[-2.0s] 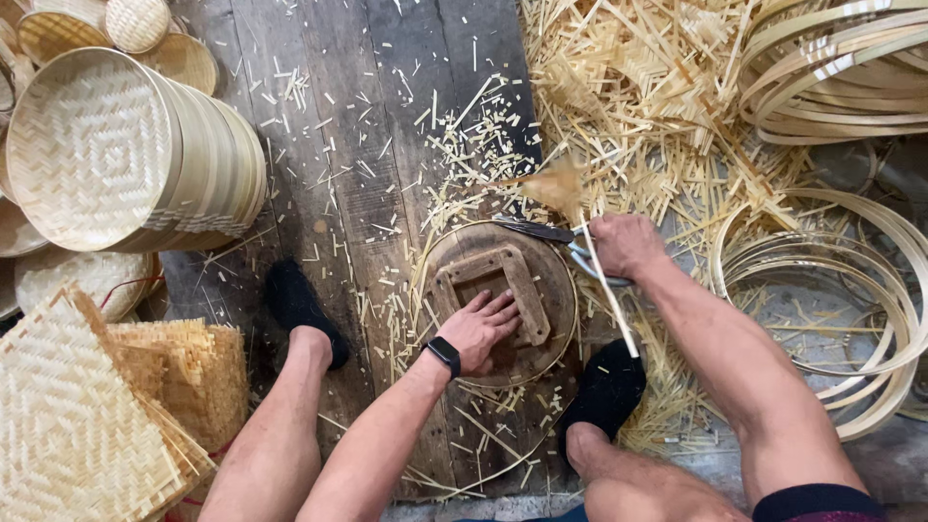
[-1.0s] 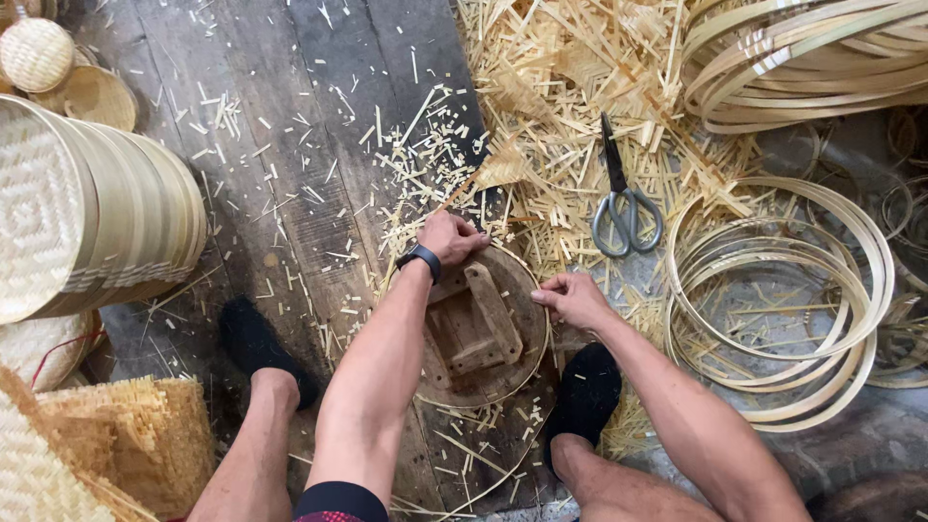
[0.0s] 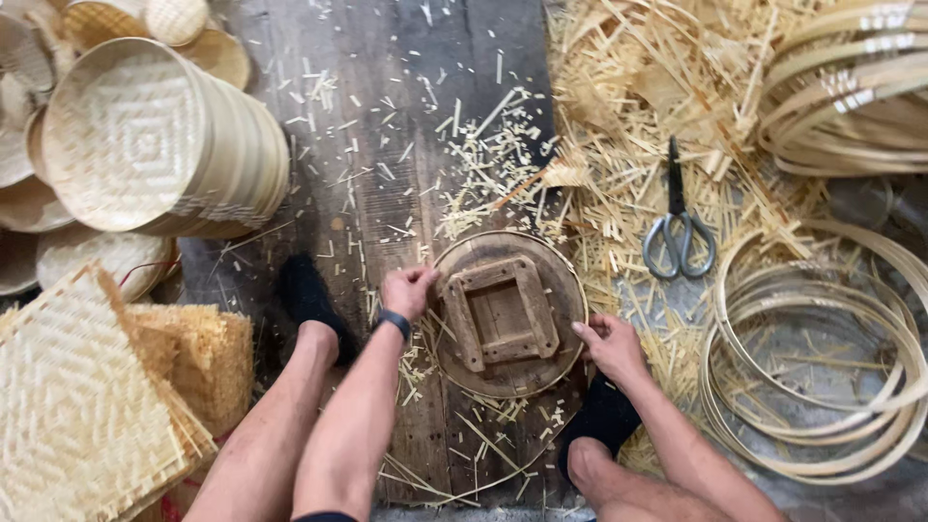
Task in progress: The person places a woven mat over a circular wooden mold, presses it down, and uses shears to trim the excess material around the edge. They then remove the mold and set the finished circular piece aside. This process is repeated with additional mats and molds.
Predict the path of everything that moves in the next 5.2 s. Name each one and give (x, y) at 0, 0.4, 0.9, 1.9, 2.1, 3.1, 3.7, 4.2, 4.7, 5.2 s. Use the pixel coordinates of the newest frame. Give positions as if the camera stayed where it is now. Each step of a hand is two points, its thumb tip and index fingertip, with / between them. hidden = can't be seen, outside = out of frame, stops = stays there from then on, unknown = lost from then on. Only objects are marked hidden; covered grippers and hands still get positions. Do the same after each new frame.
round wooden mold: (506, 313) (511, 302) (511, 292) (604, 339) (639, 352) (727, 285) (720, 270) (719, 262) (704, 243) (504, 278)
round woven bamboo tray: (506, 316) (509, 309) (508, 302) (458, 278) (473, 311) outside stops
tall stack of woven trays: (162, 141) (162, 141) (162, 141) (162, 141) (162, 141) (192, 153) (272, 99) (267, 61) (225, 3) (225, 3)
left hand: (435, 275)/(429, 274) (440, 328)/(438, 335) (485, 363)/(477, 364) (385, 305)/(398, 295) (429, 345)/(436, 339) (167, 236)/(191, 217) (317, 224)/(347, 218) (323, 179)/(342, 173) (299, 63)/(331, 78) (433, 257)/(439, 252)
right hand: (575, 327)/(582, 329) (583, 321)/(589, 320) (582, 326)/(586, 325) (652, 333)/(625, 312) (695, 357)/(662, 330) (566, 241)/(552, 232) (546, 220)/(536, 218) (542, 201)/(531, 205) (550, 191)/(532, 202) (605, 250)/(555, 253)

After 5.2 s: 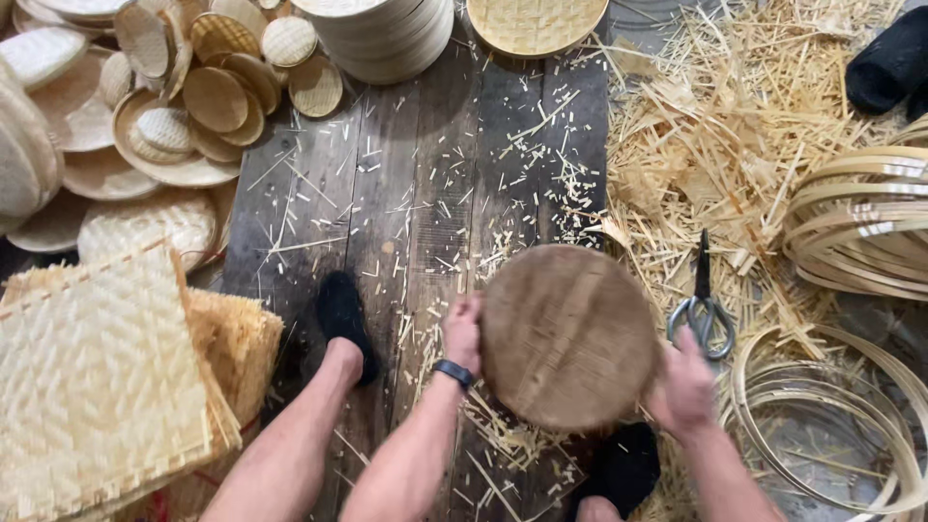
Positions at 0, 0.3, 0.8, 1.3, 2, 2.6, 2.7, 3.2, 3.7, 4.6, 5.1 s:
round wooden mold: (567, 336) (526, 344) (515, 332) (515, 332) (515, 332) (515, 332) (515, 332) hidden hidden hidden hidden
woven bamboo mat: (94, 370) (94, 370) (100, 368) (107, 238) (526, 336) (556, 335) (577, 356) (528, 335) (511, 319) (530, 320) (530, 320)
thin bamboo hoop: hidden hidden hidden hidden hidden hidden hidden hidden (842, 461) (648, 327) (593, 353)
left hand: (487, 302)/(490, 298) (444, 306)/(439, 292) (199, 344)/(127, 325) (250, 301)/(233, 250) (446, 333)/(428, 326) (487, 363)/(483, 366) (557, 413)/(557, 414) (448, 332)/(437, 323) (451, 326)/(421, 307) (505, 272)/(537, 281) (474, 294)/(482, 315)
right hand: (680, 329)/(622, 323) (609, 368)/(606, 349) (599, 417)/(591, 410) (616, 390)/(604, 384) (603, 364)/(615, 357) (529, 390)/(533, 343) (527, 388)/(534, 342) (526, 389)/(528, 343) (745, 442)/(770, 434) (681, 470)/(673, 453) (732, 326)/(728, 369)

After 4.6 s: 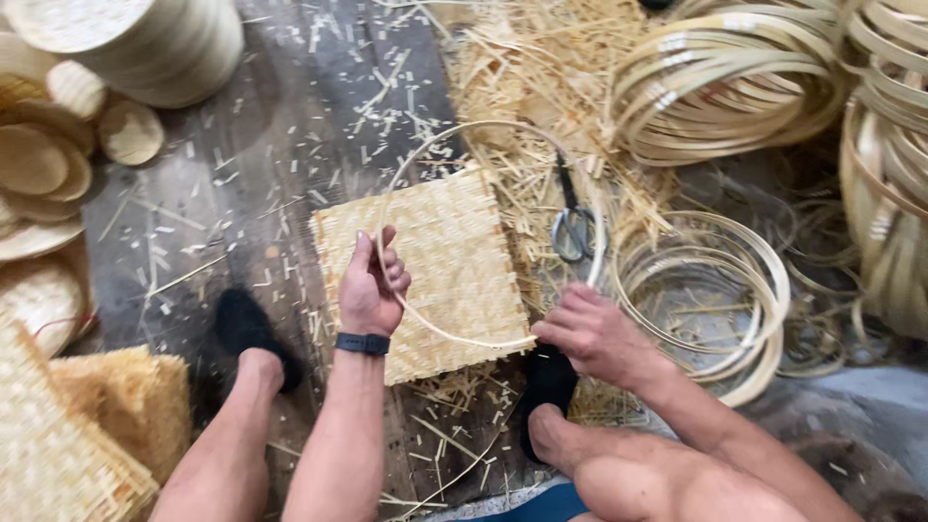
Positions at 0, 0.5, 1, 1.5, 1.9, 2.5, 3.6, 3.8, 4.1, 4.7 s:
thin bamboo hoop: (492, 233) (459, 278) (464, 301) (440, 260) (426, 245) (414, 280) (416, 278) (416, 278) (414, 283) (412, 267)
left hand: (357, 232)/(392, 230) (343, 266)/(358, 283) (355, 276)/(364, 294) (330, 276)/(345, 299) (317, 282)/(339, 279) (344, 308)/(334, 302) (353, 304)/(346, 298) (349, 300)/(343, 294) (348, 305)/(342, 298) (394, 207)/(396, 202)
right hand: (553, 340)/(539, 328) (561, 210)/(571, 246) (546, 217)/(565, 253) (555, 214)/(552, 254) (532, 206)/(533, 211) (490, 256)/(494, 240) (491, 250)/(499, 242) (495, 254)/(502, 247) (489, 260)/(500, 251) (420, 359)/(397, 309)

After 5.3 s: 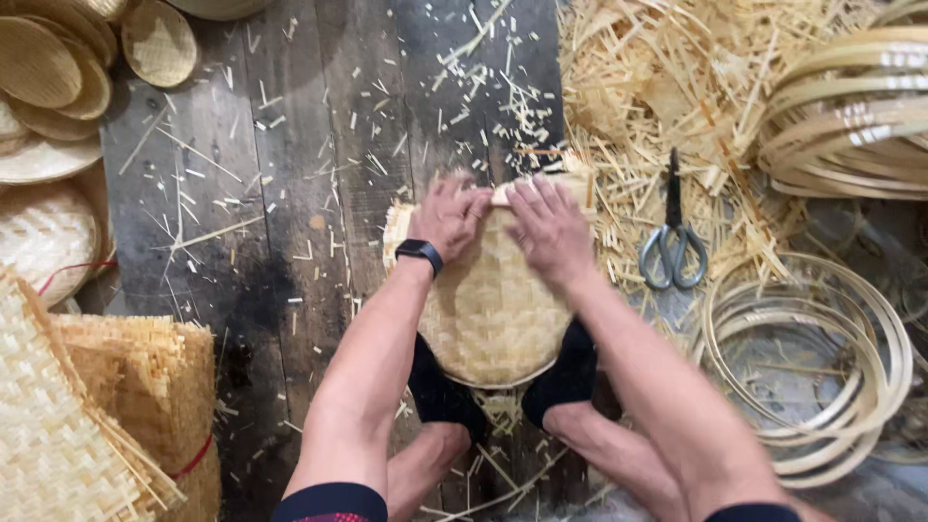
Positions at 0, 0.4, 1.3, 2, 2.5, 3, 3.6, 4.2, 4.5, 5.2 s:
metal shears: (673, 229) (673, 229) (673, 229) (673, 229) (673, 229) (673, 229) (673, 229) (673, 229) (673, 229) (661, 272)
round wooden mold: hidden hidden hidden hidden hidden hidden (514, 309) (520, 329) (526, 336) (505, 330)
woven bamboo mat: (493, 283) (493, 293) (493, 301) (495, 303) (498, 320) (498, 320) (517, 323) (524, 333) (530, 339) (511, 332)
thin bamboo hoop: (493, 293) (495, 299) (494, 305) (495, 304) (496, 318) (496, 318) (515, 326) (522, 335) (527, 340) (505, 332)
left hand: (489, 198)/(488, 199) (493, 194)/(472, 217) (439, 182)/(433, 167) (417, 228)/(420, 245) (371, 264)/(367, 265) (379, 291)/(378, 296) (350, 284)/(405, 277) (490, 345)/(440, 302) (493, 348)/(454, 305) (556, 357)/(531, 289)
right hand: (506, 229)/(510, 204) (525, 214)/(522, 206) (458, 191)/(461, 214) (565, 222)/(559, 260) (670, 199)/(662, 216) (625, 309)/(626, 310) (667, 272)/(619, 268) (537, 322)/(551, 269) (545, 341)/(568, 286) (639, 309)/(652, 298)

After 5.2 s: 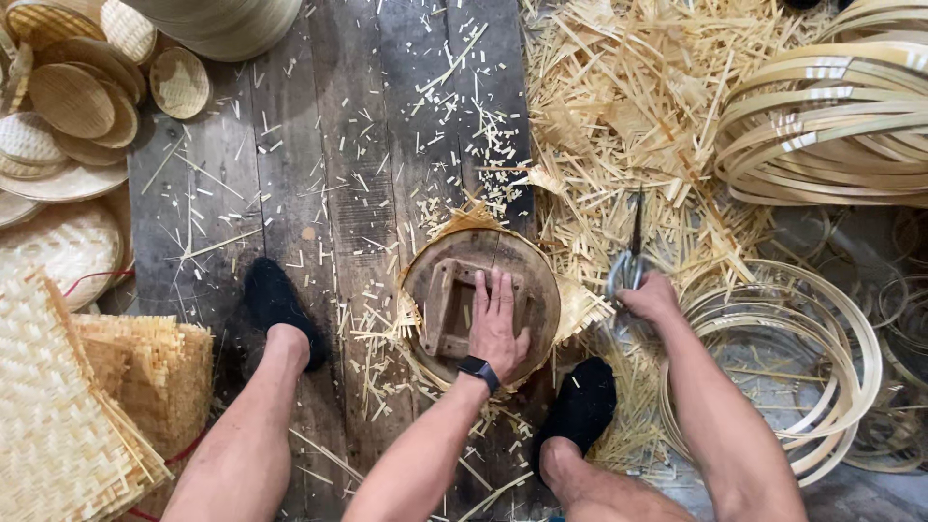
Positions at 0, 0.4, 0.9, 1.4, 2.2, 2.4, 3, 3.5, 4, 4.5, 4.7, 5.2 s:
metal shears: (634, 258) (600, 314) (573, 277) (553, 263) (552, 263) (548, 265) (566, 274) (573, 269) (549, 265) (549, 261) (565, 275) (571, 272)
woven bamboo mat: (483, 306) (472, 304) (473, 307) (473, 307) (470, 316) (470, 315) (466, 311) (468, 312) (474, 316) (469, 311) (464, 310) (470, 304)
left hand: (528, 332)/(502, 268) (509, 340)/(503, 286) (502, 344)/(513, 290) (486, 355)/(517, 309) (465, 375)/(508, 345) (459, 369)/(502, 350) (519, 307)/(456, 264) (519, 336)/(483, 270) (515, 358)/(501, 283) (494, 368)/(511, 298) (516, 317)/(466, 286) (524, 337)/(487, 286)
right hand: (617, 295)/(632, 286) (598, 332)/(613, 325) (576, 283)/(593, 276) (564, 277)/(581, 269) (584, 281)/(590, 268) (578, 269)/(580, 265) (592, 282)/(600, 281) (595, 282)/(607, 281) (585, 274)/(584, 275) (578, 268)/(585, 268) (574, 286)/(593, 281) (577, 271)/(591, 265)

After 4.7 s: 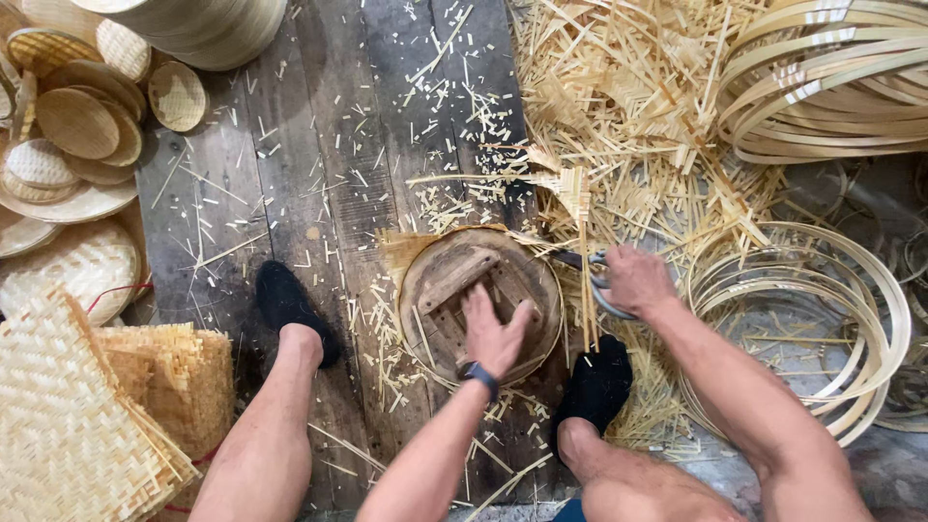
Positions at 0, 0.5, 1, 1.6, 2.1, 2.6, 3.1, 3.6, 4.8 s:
metal shears: (584, 264) (590, 261) (569, 255) (571, 251) (569, 248) (588, 271) (584, 258) (588, 242) (679, 212)
left hand: (533, 310)/(483, 280) (543, 330)/(503, 279) (531, 355)/(512, 292) (513, 375)/(519, 309) (491, 359)/(519, 320) (552, 324)/(500, 276) (529, 340)/(499, 279) (527, 351)/(504, 284) (542, 237)/(529, 235)
right hand: (595, 275)/(616, 268) (598, 259)/(613, 252) (611, 257)/(610, 253) (601, 253)/(600, 253) (604, 260)/(609, 254) (615, 276)/(623, 282) (612, 269)/(619, 264) (602, 256)/(609, 255) (567, 302)/(575, 304)

